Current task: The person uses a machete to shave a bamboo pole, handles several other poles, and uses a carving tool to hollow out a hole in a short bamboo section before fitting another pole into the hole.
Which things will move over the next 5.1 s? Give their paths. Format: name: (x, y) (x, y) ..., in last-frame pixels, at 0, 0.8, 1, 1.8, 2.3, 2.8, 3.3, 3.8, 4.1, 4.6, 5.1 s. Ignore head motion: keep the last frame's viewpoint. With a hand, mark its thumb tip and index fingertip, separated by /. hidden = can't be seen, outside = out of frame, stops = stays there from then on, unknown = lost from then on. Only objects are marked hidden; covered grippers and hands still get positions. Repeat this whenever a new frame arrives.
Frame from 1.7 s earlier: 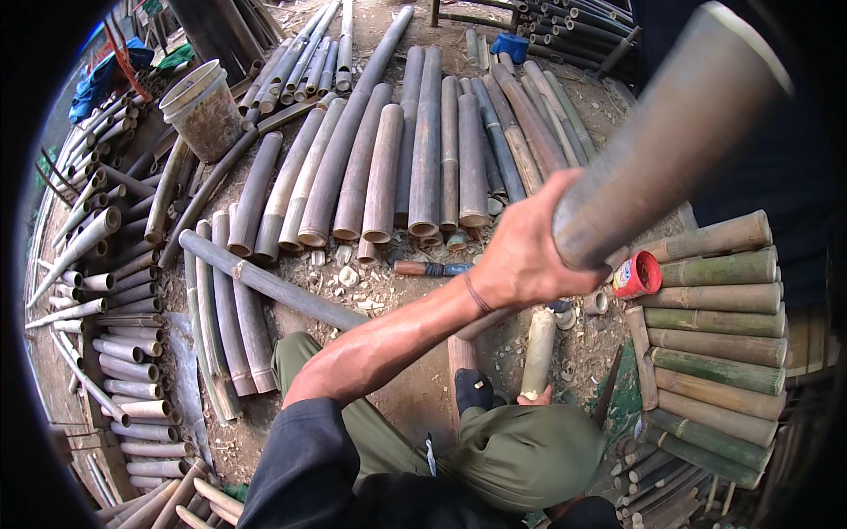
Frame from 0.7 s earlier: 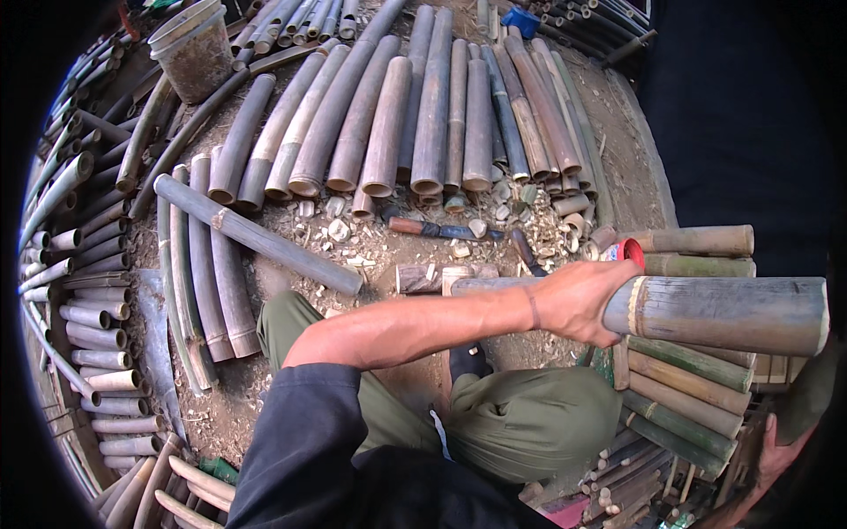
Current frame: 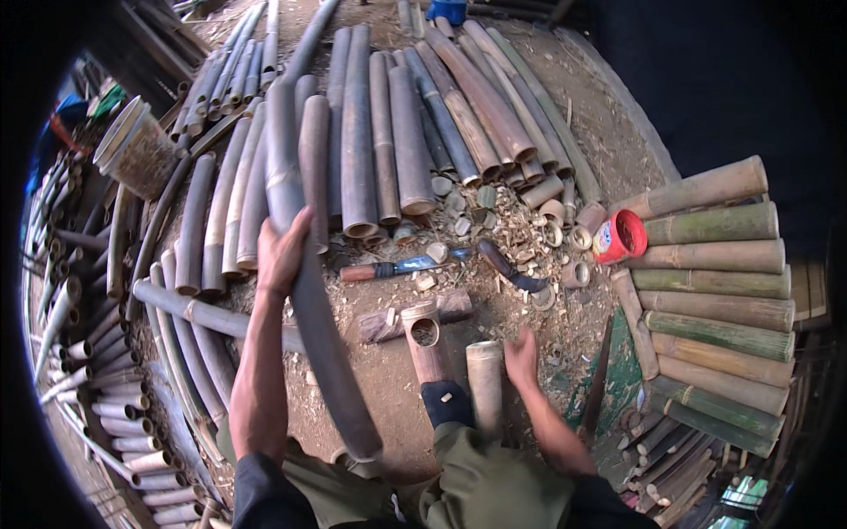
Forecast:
curved carving knife with dark handle: (507, 270) (578, 299) (503, 383) (475, 339) (489, 359) (435, 390) (481, 378) (477, 376) (468, 390) (430, 394) (475, 344)
left hand: (310, 211)/(296, 219) (443, 328)/(440, 326) (465, 312)/(449, 327) (409, 286)/(421, 282) (433, 301)/(450, 300) (420, 316)/(415, 335) (438, 307)/(453, 307) (434, 304)/(454, 306) (430, 317)/(443, 322) (413, 326)/(411, 338) (410, 299)/(425, 300)
right hand: (506, 342)/(518, 329) (542, 276)/(541, 241) (478, 326)/(477, 318) (422, 286)/(425, 287) (453, 306)/(449, 304) (416, 339)/(422, 330) (455, 315)/(452, 305) (451, 315)/(451, 305) (441, 332)/(444, 326) (410, 344)/(413, 330) (424, 307)/(428, 307)

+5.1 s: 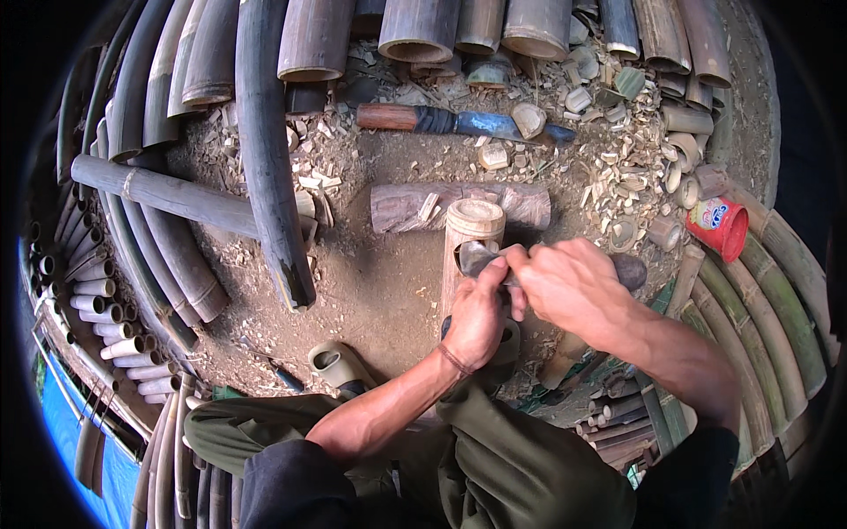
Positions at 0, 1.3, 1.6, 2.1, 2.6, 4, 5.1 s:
curved carving knife with dark handle: (536, 268) (533, 257) (494, 276) (462, 330) (441, 307) (450, 289) (557, 330)
left hand: (497, 255)/(526, 267) (527, 249)/(518, 240) (471, 257)/(470, 251) (453, 361)/(451, 335) (399, 315)/(415, 294) (438, 325)/(424, 306) (568, 379)/(559, 313)
right hand: (522, 290)/(528, 287) (560, 244)/(541, 235) (527, 270)/(504, 262) (488, 298)/(477, 309) (480, 292)/(454, 286) (446, 285)/(438, 288) (554, 350)/(555, 309)

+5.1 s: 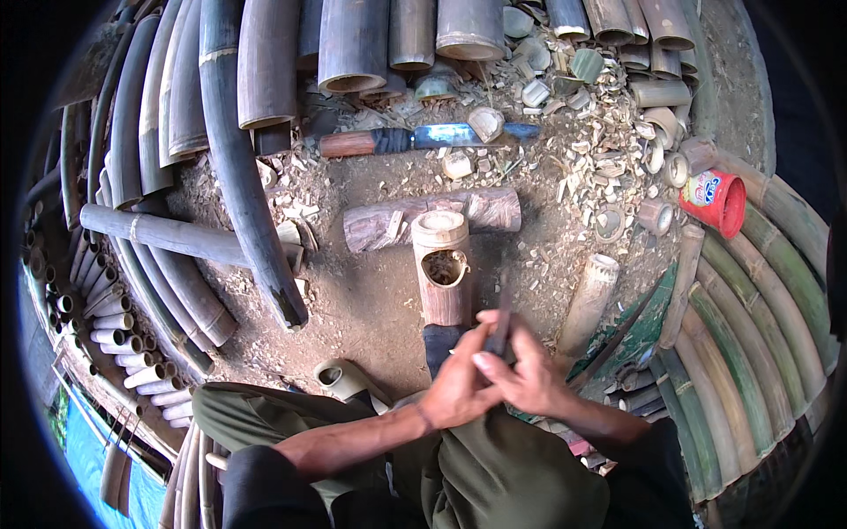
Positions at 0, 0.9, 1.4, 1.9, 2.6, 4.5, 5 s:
long thick blue-gray bamboo pole: (232, 159) (232, 159) (232, 159) (217, 156) (105, 348) outside outside
pale bamboo mallet: (588, 309) (588, 309) (588, 309) (588, 309) (594, 386) hidden hidden
curved carving knife with dark handle: (498, 337) (457, 324) (502, 268) (513, 324) (584, 316) hidden hidden
left hand: (510, 384)/(498, 321) (450, 297)/(442, 308) (465, 269)/(489, 307) (260, 223)/(202, 196) unknown
right hand: (480, 358)/(487, 318) (448, 324)/(456, 309) (492, 288)/(491, 268) (523, 342)/(515, 327) (564, 426)/(601, 421) unknown

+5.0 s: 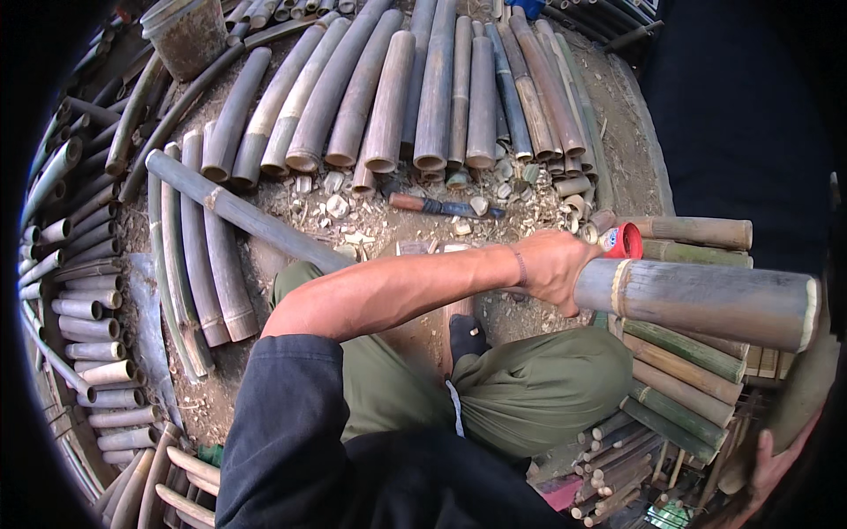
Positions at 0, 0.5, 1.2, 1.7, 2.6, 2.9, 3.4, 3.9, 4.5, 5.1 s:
long thick blue-gray bamboo pole: (622, 287) (610, 281) (627, 267) (636, 281) (590, 287) (590, 287) (590, 287) (581, 287) (570, 305) (580, 282)
pale bamboo mallet: hidden hidden (711, 366) (646, 361) (523, 344) stops
curved carving knife with dark handle: hidden hidden hidden hidden (504, 307) (555, 308) (499, 309) stops
slender gray bamboo pole: (247, 216) (247, 216) (247, 216) (247, 216) (242, 240) (208, 249) (194, 249) stops
left hand: (569, 308)/(586, 269) (574, 303)/(591, 264) (618, 312)/(634, 262) (636, 325)/(655, 272) (322, 323)/(329, 297) (268, 356)/(252, 339) (534, 401)/(566, 398) (513, 288)/(517, 253) (524, 303)/(527, 262) (533, 305)/(536, 263)

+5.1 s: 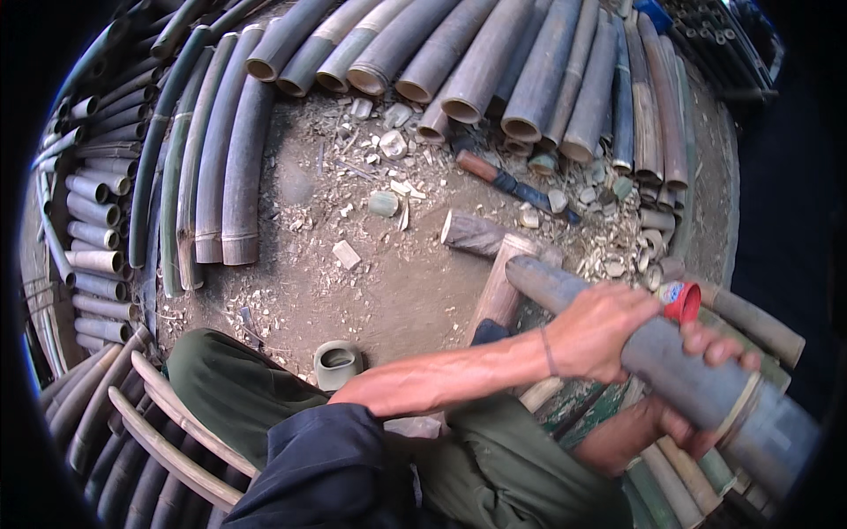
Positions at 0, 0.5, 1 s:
long thick blue-gray bamboo pole: (648, 346) (648, 399) (518, 127)
left hand: (613, 377)/(646, 325) (641, 401)/(686, 352) (530, 192)/(497, 129)
right hand: (658, 473)/(740, 370) (705, 509)/(760, 418) (650, 238)/(681, 194)

